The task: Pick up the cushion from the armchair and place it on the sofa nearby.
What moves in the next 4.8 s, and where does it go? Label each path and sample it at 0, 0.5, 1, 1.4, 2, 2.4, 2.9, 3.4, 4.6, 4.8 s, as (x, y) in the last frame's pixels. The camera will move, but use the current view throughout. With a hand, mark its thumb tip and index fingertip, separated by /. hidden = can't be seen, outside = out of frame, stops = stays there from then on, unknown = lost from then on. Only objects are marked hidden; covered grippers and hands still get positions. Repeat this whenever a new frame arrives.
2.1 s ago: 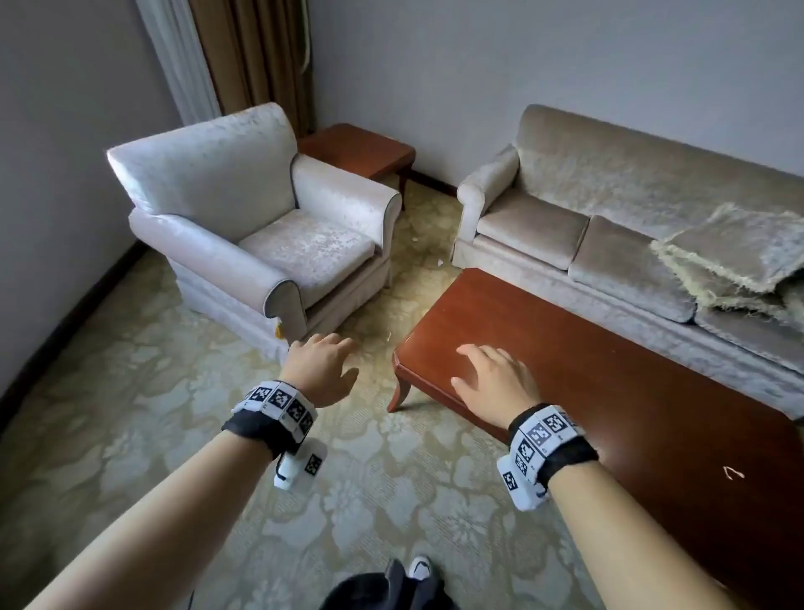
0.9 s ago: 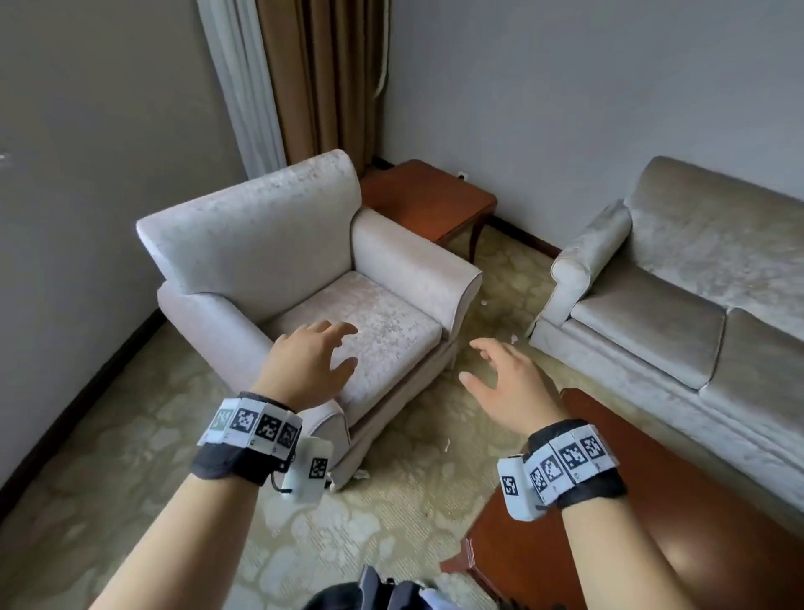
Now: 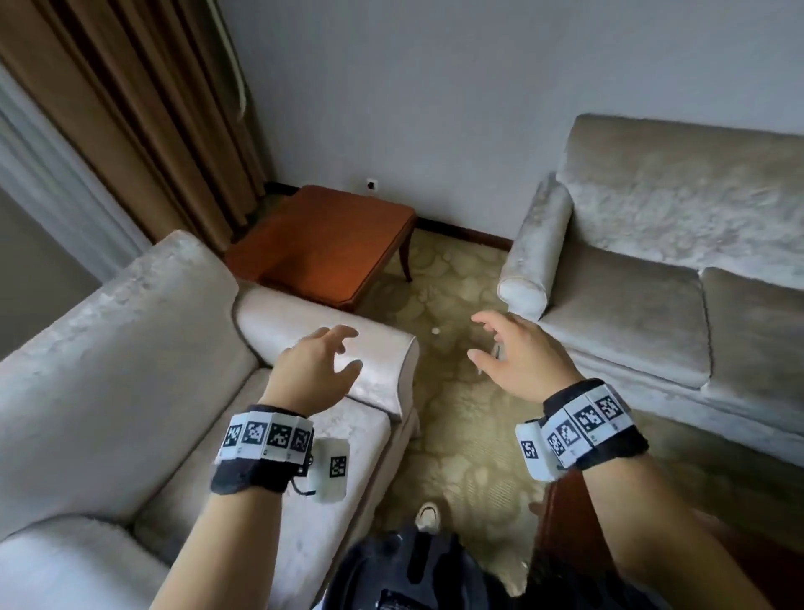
left hand: (359, 364)/(357, 336) (526, 227)/(530, 208) (558, 175)/(559, 162) (639, 162)/(643, 153) outside outside outside outside outside outside
right hand: (470, 352)/(472, 321) (610, 238)/(619, 219) (617, 175)/(622, 162) (694, 162)/(708, 151) outside outside outside outside outside outside

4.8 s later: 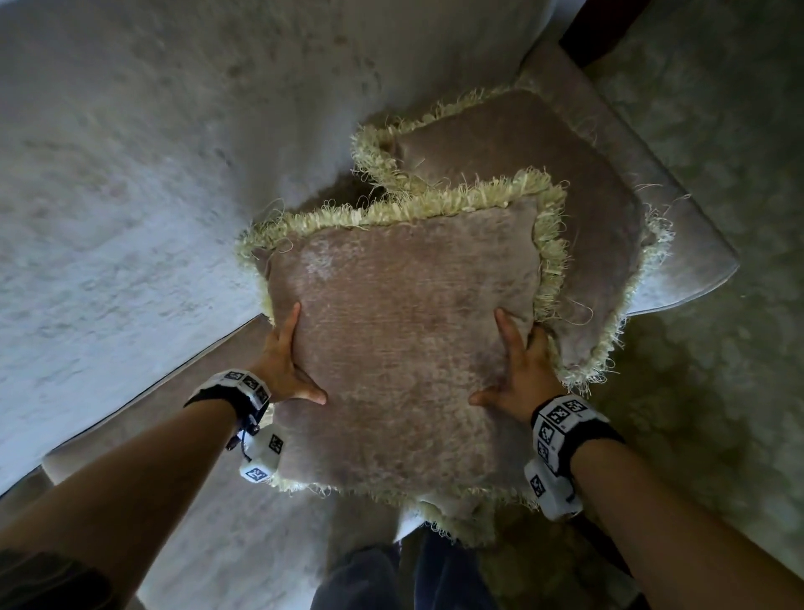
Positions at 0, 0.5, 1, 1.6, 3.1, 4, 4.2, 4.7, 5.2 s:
fringed taupe velvet cushion: (402, 342) (404, 353) (400, 360) (406, 390) hidden hidden hidden hidden hidden
left hand: (331, 401)/(299, 300) (327, 421)/(291, 316) (329, 459)/(289, 341) (356, 526)/(304, 408) unknown
right hand: (470, 400)/(501, 309) (480, 405)/(510, 312) (468, 422)/(498, 313) (521, 426)/(511, 346) unknown

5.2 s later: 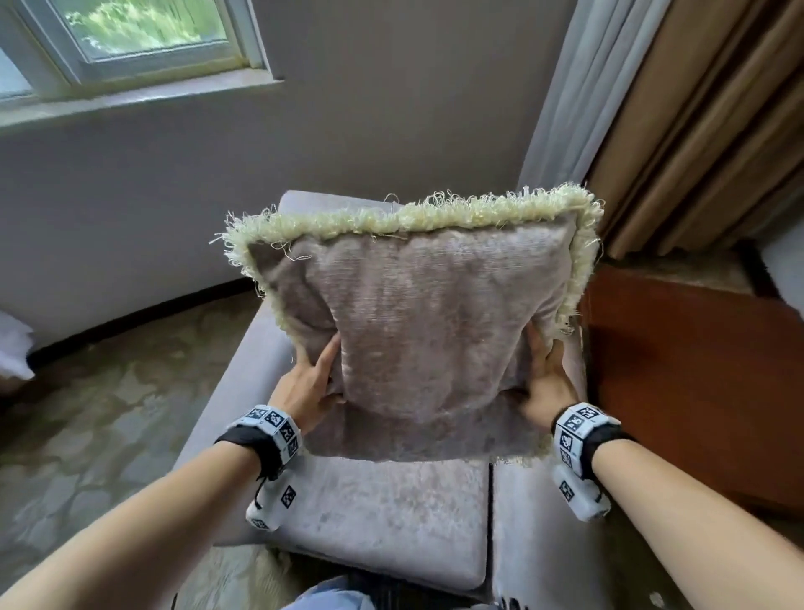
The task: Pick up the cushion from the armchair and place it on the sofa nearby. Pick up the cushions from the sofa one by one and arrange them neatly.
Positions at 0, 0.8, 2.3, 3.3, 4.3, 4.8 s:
fringed taupe velvet cushion: (420, 330) (407, 317) (417, 316) (417, 316) hidden hidden
left hand: (344, 404)/(336, 326) (342, 358)/(351, 315) (349, 338)/(359, 307) (701, 439)/(750, 417) unknown
right hand: (501, 390)/(528, 312) (473, 371)/(470, 328) (488, 370)/(499, 349) outside unknown

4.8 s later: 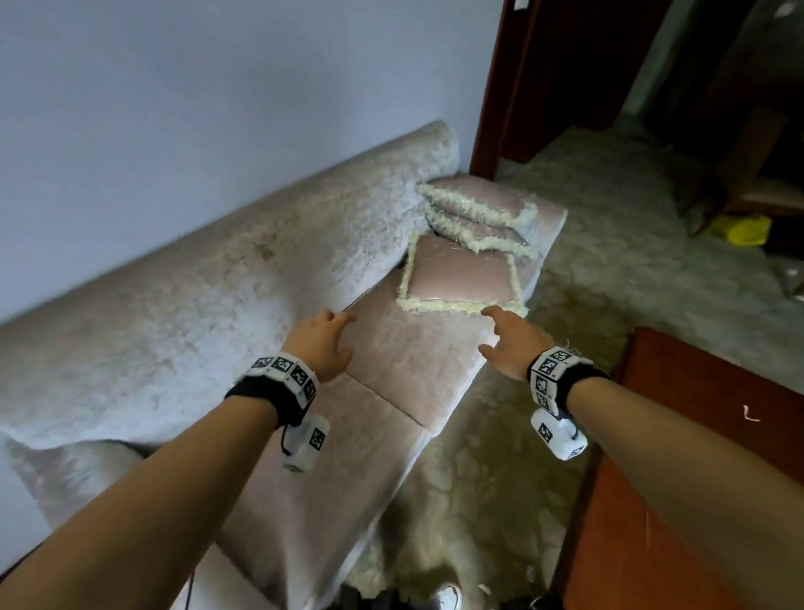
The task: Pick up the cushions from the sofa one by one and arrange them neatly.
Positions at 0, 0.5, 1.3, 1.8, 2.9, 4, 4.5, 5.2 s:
plump fringed taupe cushion: (477, 200) (477, 200) (477, 200) (477, 200) (483, 196) (484, 200) (475, 160) (459, 132)
left hand: (351, 349)/(354, 317) (439, 267)/(438, 247) (525, 203)/(523, 190) (498, 187)/(487, 181) (493, 195)/(460, 182) (487, 206)/(456, 190) (480, 175)/(452, 146) (462, 163)/(438, 113)
right hand: (479, 346)/(482, 313) (537, 279)/(545, 259) (607, 205)/(612, 194) (558, 170)/(555, 163) (500, 183)/(484, 182) (500, 192)/(479, 179) (489, 154)/(469, 130) (476, 133)/(459, 92)

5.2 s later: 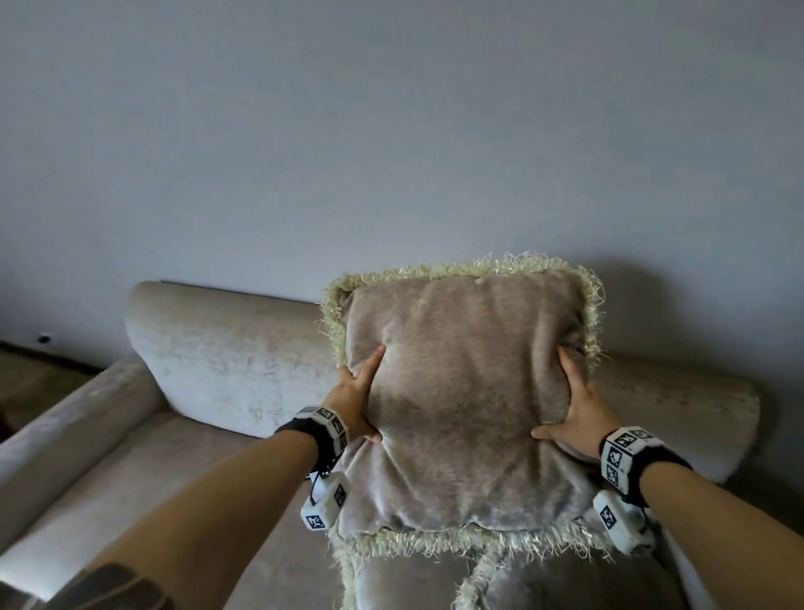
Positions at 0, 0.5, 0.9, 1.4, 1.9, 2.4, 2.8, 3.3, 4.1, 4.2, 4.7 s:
plump fringed taupe cushion: (465, 402) (346, 399) (181, 417) (31, 404) (40, 348) (113, 325) (147, 321) (182, 344) (187, 375) stops
left hand: (383, 447)/(384, 344) (265, 463)/(247, 358) (95, 505)/(46, 399) outside outside (54, 357)/(59, 292) (103, 344)/(121, 294) (129, 371)/(143, 342) (115, 408)/(143, 380) (115, 407)/(141, 377) (115, 382)/(130, 370)
right hand: (527, 436)/(560, 346) (409, 411)/(423, 319) (253, 417)/(258, 324) (105, 402)/(114, 316) (102, 347)/(115, 281) (149, 338)/(174, 285) (164, 348)/(191, 302) (192, 384)/(217, 349) (202, 423)/(218, 390) (201, 423)/(221, 392) (171, 400)/(190, 395)

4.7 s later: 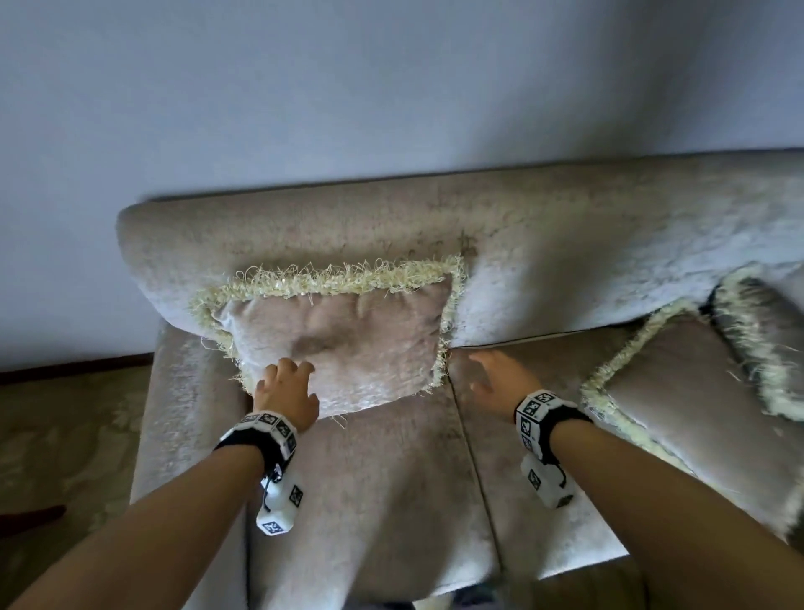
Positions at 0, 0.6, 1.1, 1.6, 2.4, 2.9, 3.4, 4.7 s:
fringed taupe square cushion: (691, 409) (691, 409) (691, 409) (691, 409) (691, 409) (698, 420) (711, 408) (603, 265)
left hand: (315, 394)/(310, 368) (528, 404)/(525, 374) (773, 432)/(771, 401) (794, 388)/(800, 369) (696, 376)/(698, 351) (681, 387)/(678, 343) (682, 391)/(694, 343) (558, 339)/(559, 282)
right hand: (477, 380)/(475, 361) (739, 448)/(733, 409) outside outside outside (752, 459)/(779, 441) (756, 456)/(795, 434) (666, 312)/(685, 257)

